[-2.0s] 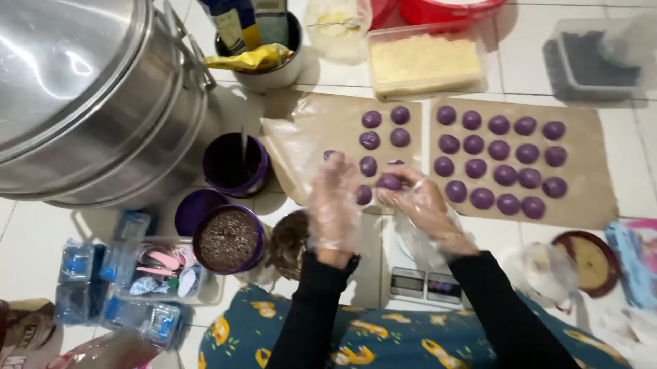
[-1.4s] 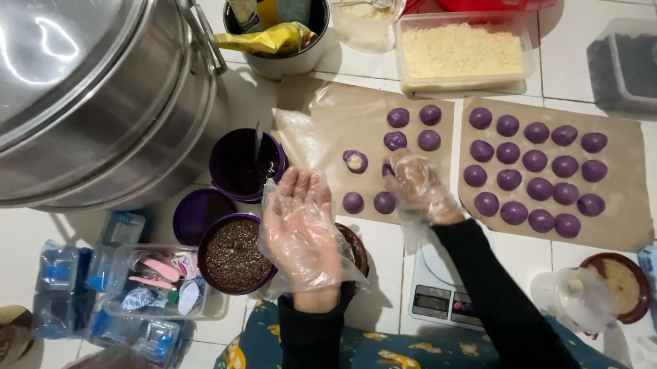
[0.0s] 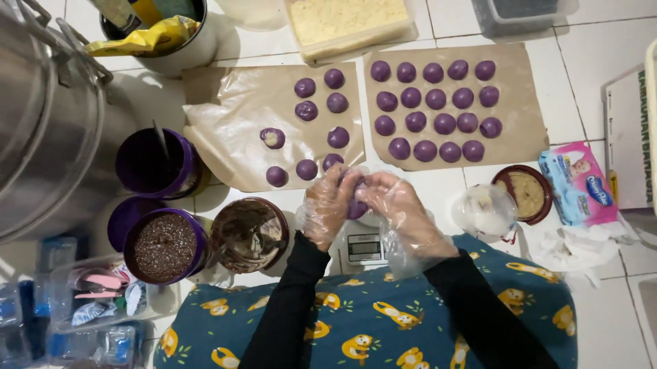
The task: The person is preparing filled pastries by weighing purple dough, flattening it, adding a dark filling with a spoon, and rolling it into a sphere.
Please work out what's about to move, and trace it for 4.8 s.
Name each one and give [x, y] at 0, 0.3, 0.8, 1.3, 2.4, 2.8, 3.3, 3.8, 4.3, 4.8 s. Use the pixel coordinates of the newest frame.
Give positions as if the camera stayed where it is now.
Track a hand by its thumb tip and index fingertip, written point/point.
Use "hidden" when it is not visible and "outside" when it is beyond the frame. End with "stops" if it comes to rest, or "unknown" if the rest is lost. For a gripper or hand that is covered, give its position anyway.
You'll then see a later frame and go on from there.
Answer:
purple dough ball: [355, 199] [365, 180] [373, 188] [380, 194] stops
metal spoon: hidden hidden hidden hidden [197, 204] [210, 212] [222, 213] [235, 198] [248, 193] [232, 183]
metal spoon: hidden hidden hidden [251, 238] hidden hidden [255, 232] [268, 252] [261, 261] [291, 253]
brown tub of cream filling: [249, 235] [249, 235] [249, 235] [249, 235] [249, 235] [235, 247] [238, 258] [247, 251] [255, 249] [253, 231]
left hand: [359, 172]/[357, 175] [344, 159]/[346, 170] [204, 219]/[220, 230] [197, 235]/[210, 250] [195, 219]/[199, 224] [210, 221]/[202, 240] [221, 231]/[215, 243] [245, 225]/[234, 218] [252, 226]/[241, 223] [229, 209]/[221, 208]
right hand: [351, 191]/[354, 181] [373, 178]/[378, 173] [345, 192]/[345, 189] [297, 222]/[265, 225] [196, 212]/[199, 196] [262, 246]/[247, 233] [275, 250]/[268, 240] [279, 243]/[269, 233] [269, 261]/[266, 254] [324, 252]/[312, 245]

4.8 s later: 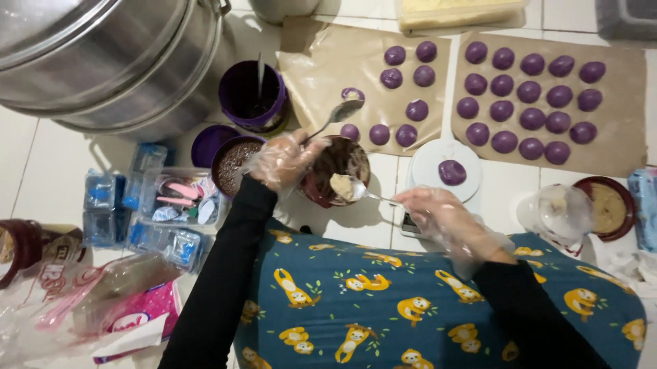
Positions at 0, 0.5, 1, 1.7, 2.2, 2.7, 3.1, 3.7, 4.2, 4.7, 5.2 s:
purple dough ball: [452, 172] [452, 172] [452, 172] [452, 172] [452, 172] [452, 172] [452, 172] [451, 174] [442, 172] [454, 164] [459, 191]
metal spoon: [328, 122] [322, 138] [437, 180] [429, 186] [428, 181] [436, 164] [326, 189] [307, 167] [322, 185] stops
metal spoon: [372, 196] [487, 197] [483, 196] [489, 195] [509, 192] [516, 178] [361, 180] hidden hidden hidden hidden
left hand: [324, 143]/[310, 145] [320, 150]/[302, 157] [414, 188]/[402, 188] [402, 197]/[404, 187] [408, 190]/[406, 186] [388, 195]/[387, 182] [325, 181]/[312, 184] [325, 160]/[304, 161] [434, 185]/[437, 167] [455, 159]/[455, 155] [478, 189]/[481, 153]
right hand: [404, 201]/[392, 193] [512, 214]/[501, 208] [504, 199]/[502, 202] [504, 206]/[499, 206] [533, 198]/[558, 195] [581, 200]/[533, 190] [390, 187]/[375, 182] [461, 174]/[453, 171] [477, 179]/[467, 172] [512, 162]/[495, 157] [523, 187]/[526, 179]

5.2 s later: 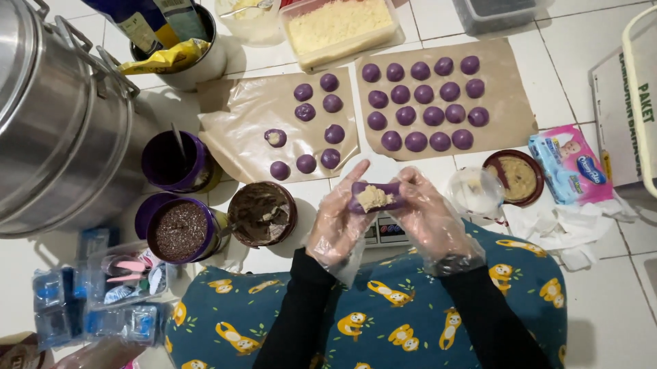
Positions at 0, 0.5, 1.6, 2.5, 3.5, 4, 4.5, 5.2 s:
purple dough ball: [375, 197] [376, 178] [371, 199] [368, 211] [363, 198] [368, 201] stops
left hand: [359, 196]/[362, 163] [376, 197]/[373, 171] [376, 180]/[383, 174] [339, 184]/[373, 163] [352, 171]/[370, 186] [364, 187]/[372, 180] [358, 175]/[365, 186] [358, 171]/[386, 184]
right hand: [401, 184]/[404, 175] [372, 195]/[384, 181] [372, 189]/[377, 188] [362, 233]/[367, 183] [368, 199]/[366, 185] [374, 198]/[368, 188] [362, 204]/[361, 188] [370, 202]/[369, 195]

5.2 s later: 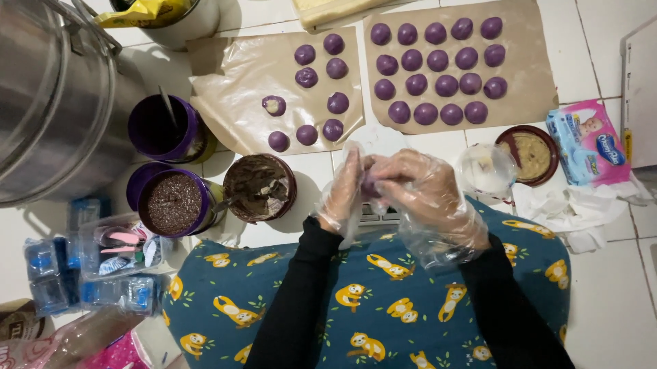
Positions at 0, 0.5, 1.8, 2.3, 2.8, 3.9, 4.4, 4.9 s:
purple dough ball: [370, 182] [368, 180] [373, 184] [383, 143] [303, 99] [309, 106] stops
purple dough ball: [338, 103] [338, 103] [338, 103] [338, 103] hidden [343, 82] [366, 134] [368, 139]
left hand: [363, 146]/[392, 161] [362, 145]/[384, 160] [371, 141]/[379, 161] [326, 126]/[367, 152] [190, 110]/[235, 89] [288, 89]/[302, 89] [357, 119]/[367, 121] [370, 116]/[376, 136]
right hand: [375, 182]/[375, 174] [379, 174]/[372, 166] [376, 181]/[378, 173] [369, 153]/[368, 134] [304, 108]/[297, 92] [332, 92]/[346, 55] [351, 140]/[359, 101] [376, 123]/[374, 117]

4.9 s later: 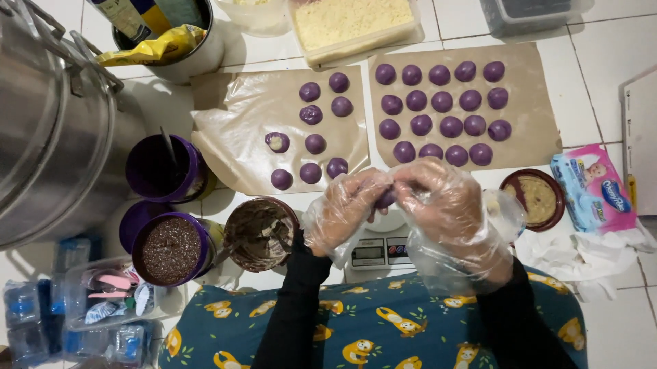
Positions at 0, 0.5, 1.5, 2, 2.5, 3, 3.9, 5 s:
purple dough ball: [384, 196] [376, 191] [569, 321] [520, 297] [518, 281] [518, 278] [388, 200] [382, 201]
metal spoon: [224, 252] [224, 252] [224, 252] [224, 252] [224, 252] [224, 252] [224, 252] [226, 230]
left hand: [389, 178]/[394, 195] [366, 174]/[393, 183] [601, 306]/[596, 319] [538, 288]/[538, 288] [550, 284]/[546, 271] [539, 290]/[549, 264] [356, 176]/[353, 162] [214, 247]/[218, 263]
right hand: [394, 183]/[393, 178] [571, 126]/[575, 108] [599, 319]/[611, 309] outside [608, 273]/[600, 263] outside/[649, 268] [380, 209]/[386, 192] [295, 216]/[304, 216]

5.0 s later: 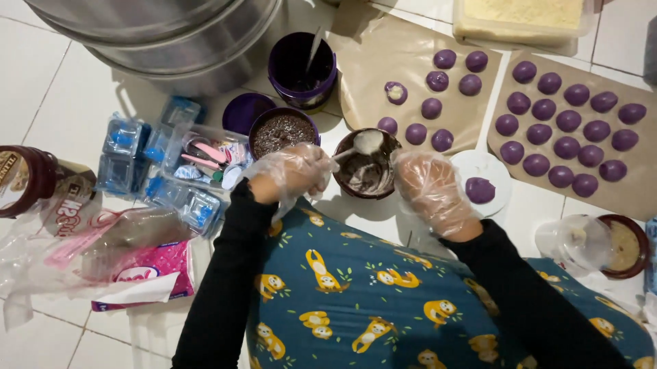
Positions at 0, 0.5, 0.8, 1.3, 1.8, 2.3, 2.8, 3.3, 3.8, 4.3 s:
metal spoon: [349, 152] [352, 119] [363, 123] [380, 133] [378, 130] [371, 128] [371, 127] [349, 121] [467, 170] [466, 202]
metal spoon: [390, 164] [394, 170] [397, 173] [403, 180] [390, 184] [378, 187] [393, 186] [411, 184] [515, 215] [502, 213]
brown tub of cream filling: [368, 164] [368, 164] [379, 169] [384, 171] [378, 172] [379, 166] [381, 164] [370, 150] [386, 152] [386, 152]
left hand: [336, 162]/[326, 179] [334, 152]/[341, 148] [367, 143]/[349, 143] [389, 162]/[367, 149] [372, 160]/[357, 154] [372, 157]/[353, 153] [376, 156]/[356, 146] [356, 134]/[335, 134] [442, 174]/[412, 178] [438, 204]/[443, 197]
right hand: [402, 169]/[408, 173] [439, 169]/[411, 161] [427, 179]/[425, 169] [421, 194]/[415, 191] [389, 194]/[385, 183] [390, 197]/[387, 189] [380, 183]/[375, 182] [438, 211]/[428, 198] [533, 237]/[527, 225] [513, 226]/[510, 221]

